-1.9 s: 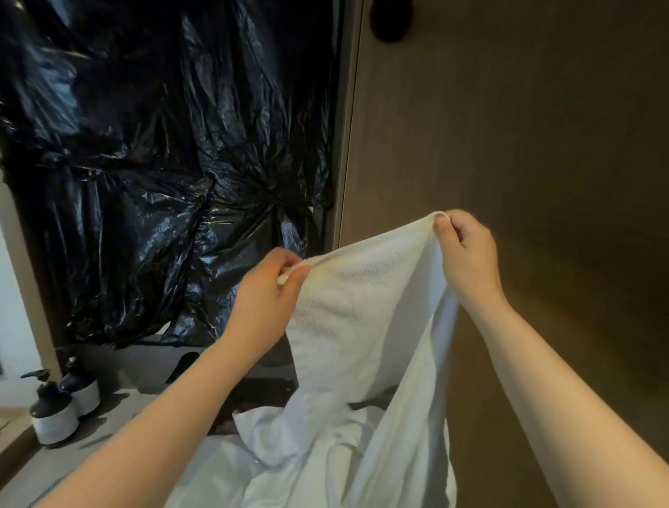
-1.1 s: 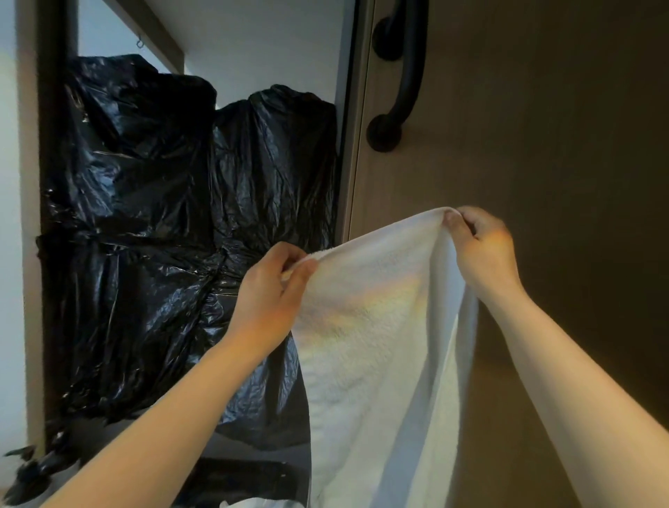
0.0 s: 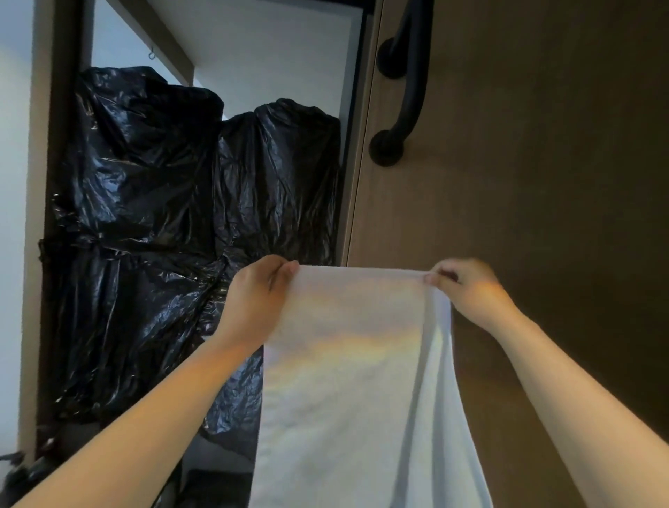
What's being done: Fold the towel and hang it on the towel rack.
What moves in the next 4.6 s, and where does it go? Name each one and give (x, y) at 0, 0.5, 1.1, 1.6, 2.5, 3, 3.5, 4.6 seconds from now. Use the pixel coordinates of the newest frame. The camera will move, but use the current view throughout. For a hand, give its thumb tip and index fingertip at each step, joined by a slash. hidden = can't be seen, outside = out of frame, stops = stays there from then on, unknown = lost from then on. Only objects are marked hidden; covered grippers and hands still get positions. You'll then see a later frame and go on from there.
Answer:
white towel: (361, 396) (315, 487) (389, 398) outside outside outside outside outside
left hand: (289, 259)/(284, 288) (276, 317)/(273, 336) (283, 310)/(263, 326) (251, 360)/(254, 357) outside/(331, 482) outside (298, 491)/(288, 503) outside
right hand: (423, 274)/(426, 286) (406, 404)/(412, 428) (435, 262)/(454, 295) (396, 387)/(419, 409) outside outside (430, 496)/outside outside

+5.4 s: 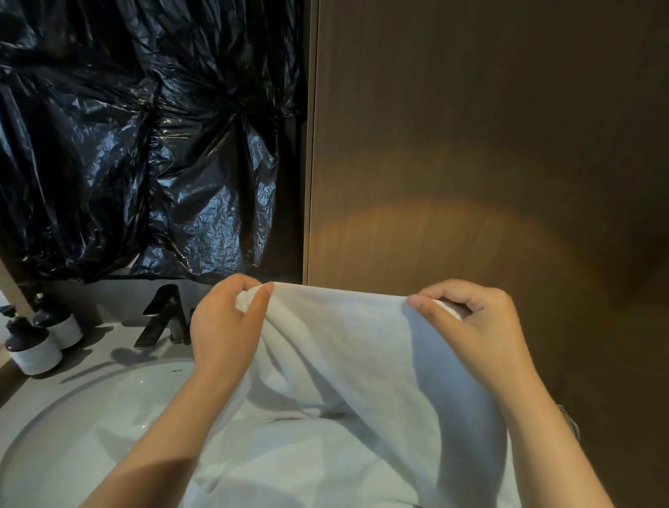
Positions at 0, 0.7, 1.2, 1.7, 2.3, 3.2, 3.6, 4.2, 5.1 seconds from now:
white towel: (376, 388) (361, 416) (366, 416) (382, 408) (353, 444) (321, 500) (320, 507) (318, 500) (302, 436)
left hand: (264, 283)/(261, 299) (334, 349)/(332, 317) (328, 337)/(330, 345) (318, 320)/(320, 329) (290, 383)/(264, 361) (276, 412)/(291, 401) (293, 411)/(306, 408) (298, 411)/(310, 399) (213, 311)/(230, 298)
right hand: (410, 299)/(409, 301) (366, 331)/(364, 347) (382, 340)/(388, 352) (413, 316)/(423, 341) (402, 373)/(394, 379) (331, 406)/(320, 413) (316, 414)/(310, 416) (314, 407)/(311, 408) (338, 397)/(345, 402)

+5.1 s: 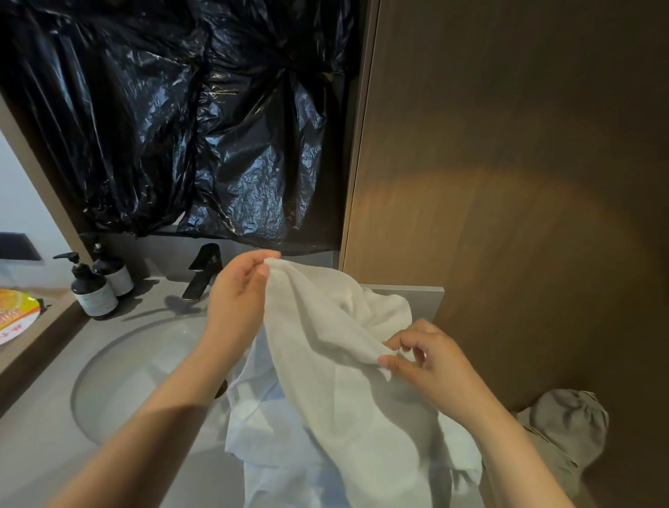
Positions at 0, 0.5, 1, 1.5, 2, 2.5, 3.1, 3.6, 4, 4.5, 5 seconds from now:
white towel: (345, 388) (333, 354) (346, 290) (384, 177) (376, 225) (373, 313) (369, 352) (368, 369) (370, 368) (369, 341) (394, 292)
left hand: (263, 266)/(278, 255) (251, 219)/(265, 211) (237, 152)/(252, 145) (220, 25)/(233, 14) (233, 48)/(245, 36) (348, 234)/(356, 227) (371, 293)/(378, 284) (368, 327)/(366, 326) (372, 323)/(376, 330) (357, 320)/(357, 325) (317, 235)/(319, 256)
right hand: (379, 356)/(386, 362) (406, 348)/(432, 367) (481, 232)/(486, 243) (554, 32)/(557, 43) (526, 85)/(548, 95) (423, 255)/(418, 247) (393, 300)/(386, 298) (396, 309)/(391, 312) (393, 305)/(387, 309) (429, 256)/(424, 260) (502, 138)/(490, 143)

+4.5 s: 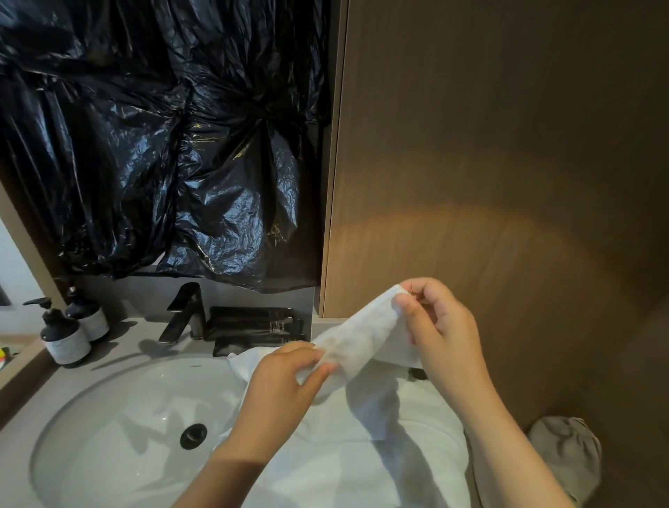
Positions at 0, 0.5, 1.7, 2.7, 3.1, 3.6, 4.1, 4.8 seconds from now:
white towel: (345, 382) (367, 331) (383, 336) (383, 300) (356, 277) (346, 372) (339, 385) (352, 392)
left hand: (333, 359)/(334, 365) (292, 276)/(294, 296) (311, 328)/(285, 338) (256, 231)/(250, 245) (268, 154)/(262, 166) (359, 290)/(362, 293) (368, 310)/(366, 299) (378, 323)/(366, 340)
right hand: (399, 295)/(393, 298) (455, 186)/(446, 189) (474, 133)/(464, 140) (536, 158)/(521, 166) (521, 200)/(541, 194) (409, 298)/(400, 291) (387, 311)/(377, 312) (413, 272)/(407, 287)

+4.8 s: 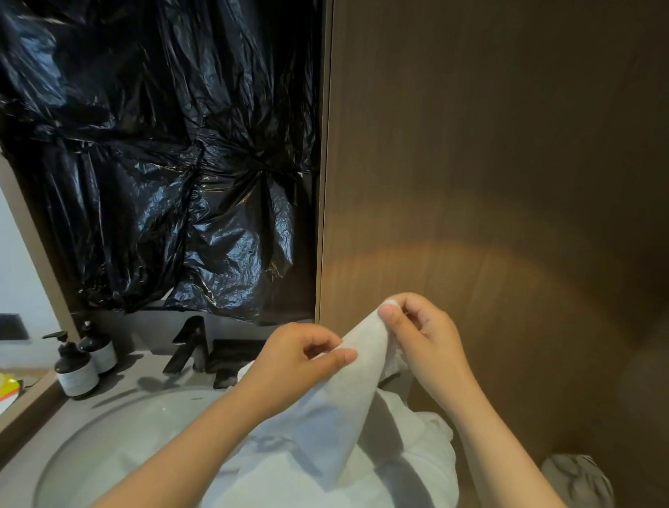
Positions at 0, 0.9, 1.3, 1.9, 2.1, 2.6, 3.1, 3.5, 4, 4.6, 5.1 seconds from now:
white towel: (329, 414) (369, 358) (370, 363) (387, 324) (381, 303) (370, 272) (371, 348) (367, 358) (348, 386) (345, 418) (345, 428)
left hand: (354, 351)/(343, 366) (297, 331)/(262, 348) (284, 364)/(278, 349) (263, 289)/(247, 302) (257, 223)/(251, 228) (250, 173)/(246, 180) (273, 241)/(266, 245) (292, 252)/(287, 260) (337, 319)/(338, 321) (330, 354)/(332, 345) (327, 357)/(332, 347)
right hand: (383, 305)/(377, 319) (465, 201)/(456, 225) (472, 216)/(467, 244) (485, 200)/(478, 222) (500, 187)/(489, 208) (518, 176)/(507, 195) (482, 246)/(489, 254) (456, 259)/(462, 278) (371, 321)/(376, 330) (363, 359)/(352, 342) (354, 364)/(347, 367)

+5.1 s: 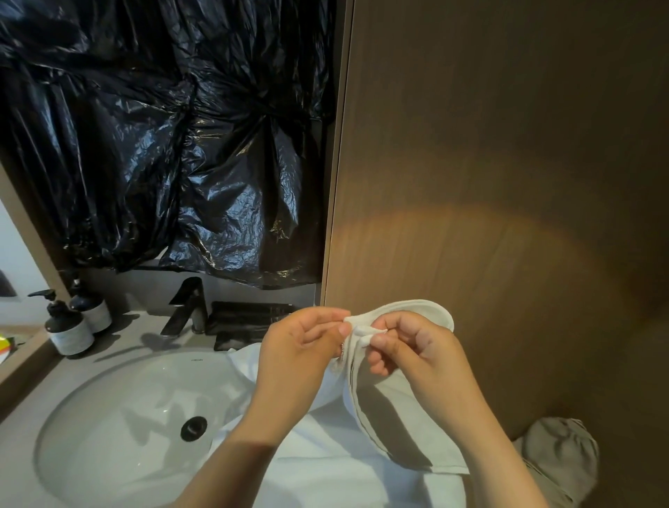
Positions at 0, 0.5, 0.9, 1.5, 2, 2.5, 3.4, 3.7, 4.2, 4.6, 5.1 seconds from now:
white towel: (366, 403) (365, 410) (372, 398) (378, 330) (380, 284) (337, 289) (364, 303) (359, 312) (373, 446) outside outside
left hand: (345, 326)/(351, 317) (359, 349)/(356, 318) (340, 326)/(338, 299) (314, 204)/(312, 169) (322, 148)/(319, 108) (360, 163)/(361, 122) (323, 232)/(334, 224) (314, 272)/(312, 284) (376, 357)/(367, 365) (374, 427)/(368, 421) (290, 460)/(277, 434)
right hand: (375, 335)/(368, 339) (374, 332)/(365, 334) (411, 347)/(406, 331) (451, 218)/(456, 223) (484, 149)/(483, 152) (400, 192)/(394, 170) (390, 151)/(392, 171) (415, 157)/(411, 177) (491, 341)/(494, 374) (502, 430)/(497, 450) (397, 431)/(389, 424)

